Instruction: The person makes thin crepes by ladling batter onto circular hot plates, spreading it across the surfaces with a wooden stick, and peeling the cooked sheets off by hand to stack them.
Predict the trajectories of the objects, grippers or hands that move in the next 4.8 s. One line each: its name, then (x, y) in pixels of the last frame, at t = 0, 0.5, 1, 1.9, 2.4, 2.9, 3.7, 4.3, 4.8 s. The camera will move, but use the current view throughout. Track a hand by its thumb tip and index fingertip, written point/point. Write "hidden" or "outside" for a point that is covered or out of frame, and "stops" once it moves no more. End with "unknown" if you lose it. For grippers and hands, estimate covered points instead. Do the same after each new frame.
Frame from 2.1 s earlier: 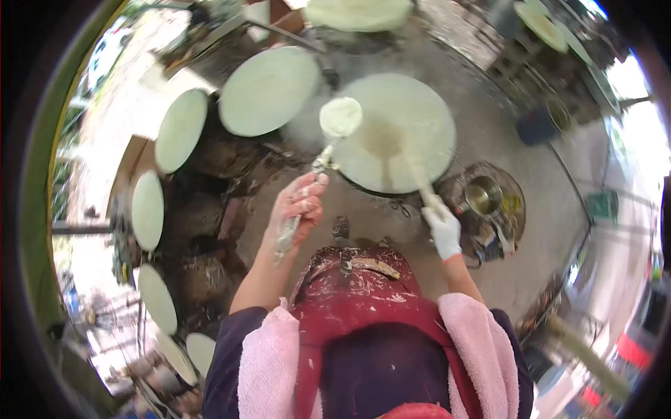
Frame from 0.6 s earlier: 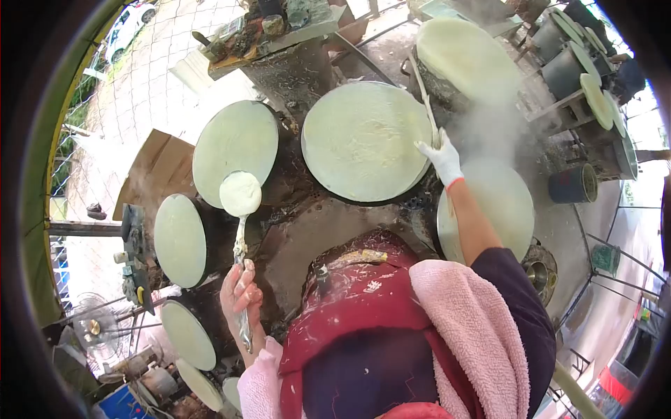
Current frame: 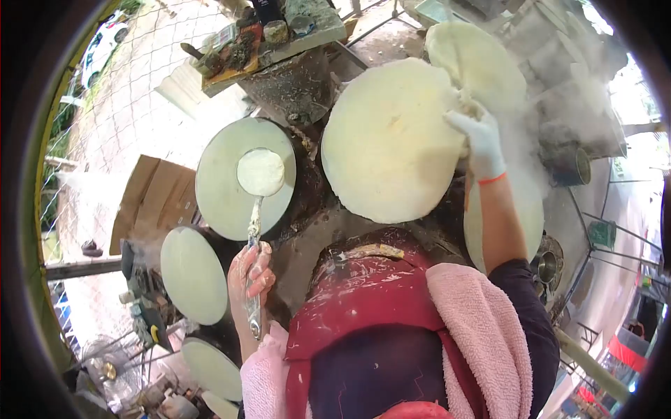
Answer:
metal ladle: (255, 222) (290, 176) (337, 152) (407, 132) (318, 139) (285, 170) (297, 233) (294, 229) (325, 191)
long wooden spreading stick: (468, 120) outside (443, 63) (460, 162) (437, 162) (402, 160) (401, 164) (397, 132) (397, 155)
thin round crepe: (391, 140) (517, 50) (475, 67) stops
left hand: (247, 249)/(262, 249) (278, 203)/(288, 207) (329, 183)/(342, 180) (401, 159)/(392, 150) (322, 168)/(320, 173) (294, 199)/(296, 204) (314, 252)/(315, 258) (309, 245)/(308, 253) (329, 215)/(320, 215)
right hand: (454, 113)/(451, 101) outside (468, 70)/(465, 67) (461, 204)/(474, 190) (430, 199)/(437, 191) (414, 188)/(413, 183) (435, 183)/(427, 178) (439, 154)/(431, 147) (435, 166)/(426, 158)

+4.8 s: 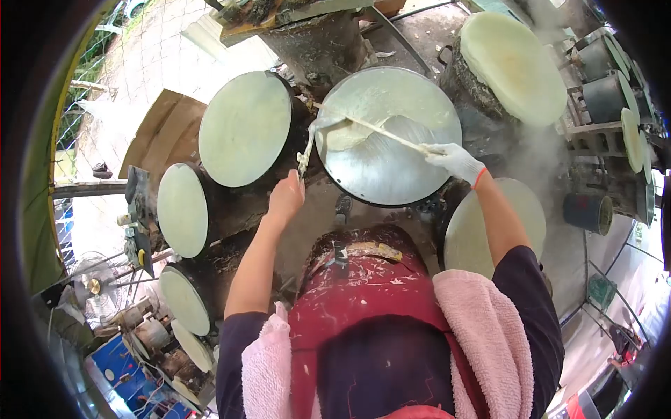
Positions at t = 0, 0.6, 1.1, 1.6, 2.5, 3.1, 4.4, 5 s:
metal ladle: (305, 157) (274, 186) (223, 224) (248, 248) (267, 263) (267, 231) (354, 178) (289, 210)
long wooden spreading stick: (393, 137) (355, 187) (379, 204) (397, 207) (448, 104) (426, 205) (381, 216) (416, 200)
left hand: (303, 182)/(294, 180) (274, 224)/(276, 222) (232, 246)/(234, 249) (262, 267)/(266, 269) (280, 279)/(284, 282) (280, 251)/(284, 255) (361, 182)/(360, 186) (286, 234)/(292, 244)
right hand: (431, 159)/(425, 148) (348, 217)/(353, 214) (372, 215)/(367, 220) (393, 225)/(396, 228) (461, 131)/(472, 120) (429, 230)/(429, 219) (378, 240)/(382, 228) (414, 224)/(418, 210)

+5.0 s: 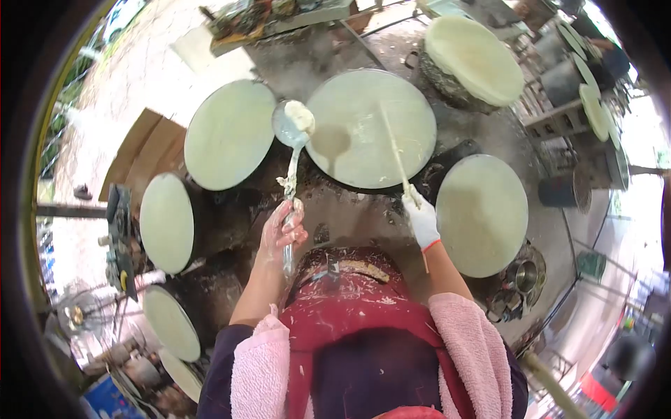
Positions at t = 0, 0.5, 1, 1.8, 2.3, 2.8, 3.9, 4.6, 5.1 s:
metal ladle: (290, 178) (195, 280) (187, 380) outside outside outside outside outside outside
long wooden spreading stick: (403, 176) (286, 220) (165, 293) (143, 312) outside (193, 414) outside outside (174, 359)
thin round crepe: (172, 323) (172, 323) (172, 323) (173, 331) (187, 414) outside (246, 416) (169, 416) (183, 379)
thin round crepe: hidden (243, 393) (243, 393) (243, 393) (243, 393) (243, 393) hidden (167, 410) hidden
left hand: (287, 204)/(294, 212) (199, 296)/(202, 297) (194, 384)/(196, 380) outside outside outside outside outside outside
right hand: (404, 198)/(405, 187) (333, 251)/(333, 230) (190, 296)/(183, 279) (148, 308)/(146, 306) outside (202, 415)/(198, 411) (268, 417)/(262, 417) outside (178, 367)/(175, 362)

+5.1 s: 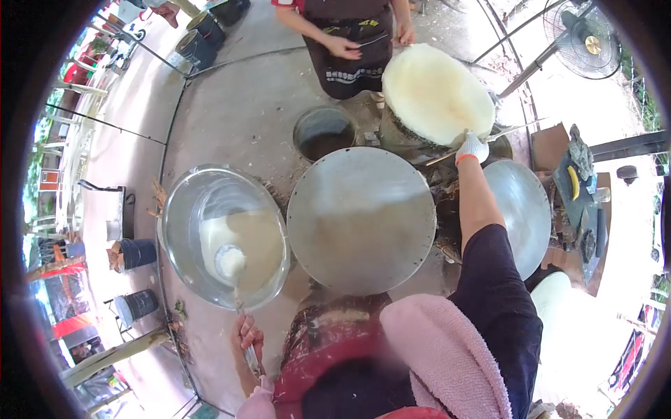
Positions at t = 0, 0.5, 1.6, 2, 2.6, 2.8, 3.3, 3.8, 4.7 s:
metal ladle: (240, 306) (231, 279) (239, 353) (159, 348) (276, 349) (384, 359) (561, 276) (534, 188) (470, 245)
long wooden spreading stick: (482, 141) (432, 228) (281, 362) (302, 375) (389, 363) (439, 365) (555, 287) (542, 259) (551, 233)
left hand: (238, 315)/(243, 317) (233, 292)/(236, 297) (236, 352)/(243, 359) (155, 347)/(166, 352) (266, 345)/(270, 357) (374, 357)/(372, 367) (562, 280)/(552, 287) (526, 220)/(519, 217) (469, 274)/(464, 280)
right hand: (469, 130)/(476, 131) (408, 252)/(416, 243) (299, 398)/(302, 388) (305, 410)/(316, 401) (360, 399)/(375, 393) (407, 398)/(417, 391) (529, 327)/(536, 318) (534, 284)/(532, 277) (546, 269)/(546, 260)

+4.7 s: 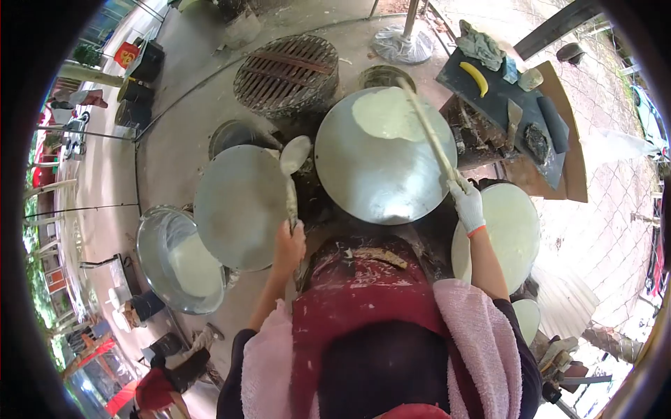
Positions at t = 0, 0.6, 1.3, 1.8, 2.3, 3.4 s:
metal ladle: (290, 194) (297, 205) (292, 198) (311, 176) (317, 216) (253, 268)
long wooden spreading stick: (435, 141) (404, 160) (406, 150) (392, 155) (396, 213) (384, 237)
left hand: (300, 221)/(302, 229) (308, 230)/(311, 236) (302, 221)/(300, 229) (308, 196)/(303, 198) (310, 245)/(304, 245) (266, 282)/(270, 285)
right hand: (445, 184)/(446, 174) (424, 185)/(419, 181) (438, 171)/(430, 165) (434, 178)/(424, 172) (393, 236)/(386, 233) (391, 257)/(398, 256)

